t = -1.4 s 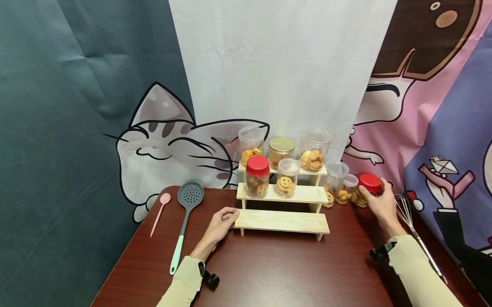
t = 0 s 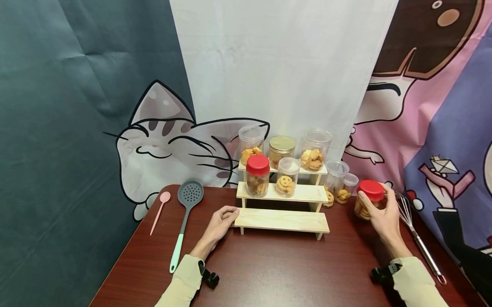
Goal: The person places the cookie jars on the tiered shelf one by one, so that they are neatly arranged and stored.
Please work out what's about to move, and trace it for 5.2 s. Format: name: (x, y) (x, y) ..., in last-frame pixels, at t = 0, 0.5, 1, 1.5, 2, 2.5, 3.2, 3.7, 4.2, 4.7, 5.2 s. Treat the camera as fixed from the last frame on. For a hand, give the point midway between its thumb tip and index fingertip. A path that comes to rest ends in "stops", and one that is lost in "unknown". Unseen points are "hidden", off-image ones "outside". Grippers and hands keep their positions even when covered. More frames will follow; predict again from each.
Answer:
red-lidded cookie jar: (369, 199) (360, 192) (343, 188) (323, 184) (318, 180) (316, 178) stops
right hand: (371, 190) (359, 183) (343, 178) (324, 173) (320, 175) (318, 179) (316, 180) (315, 183) (332, 182) (357, 183) (355, 181)

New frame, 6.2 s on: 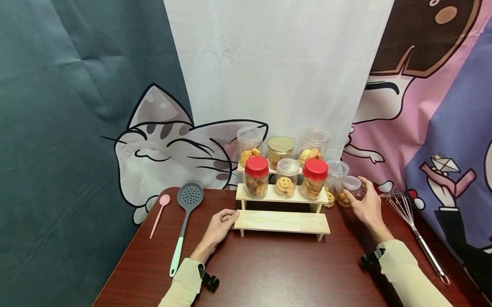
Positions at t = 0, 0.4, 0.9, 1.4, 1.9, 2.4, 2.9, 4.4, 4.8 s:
small clear cookie jar: (348, 192) (351, 195) (343, 198) (334, 202) (302, 209) (281, 208) (273, 209) stops
right hand: (355, 184) (358, 186) (351, 190) (341, 193) (306, 202) (283, 201) (275, 204) (307, 197) (337, 187)

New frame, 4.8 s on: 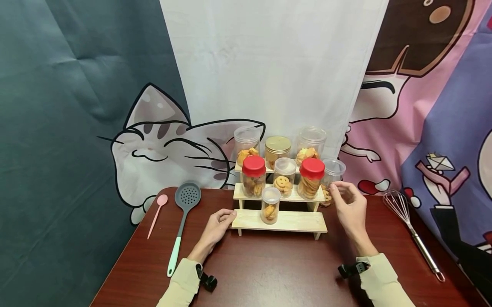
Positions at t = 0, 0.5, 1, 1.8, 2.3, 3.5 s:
tall clear jar of smiley cookies: (331, 182) (331, 182) (331, 183) (335, 184) (342, 192) (300, 201)
right hand: (334, 186) (338, 180) (333, 179) (339, 180) (348, 188) (303, 201)

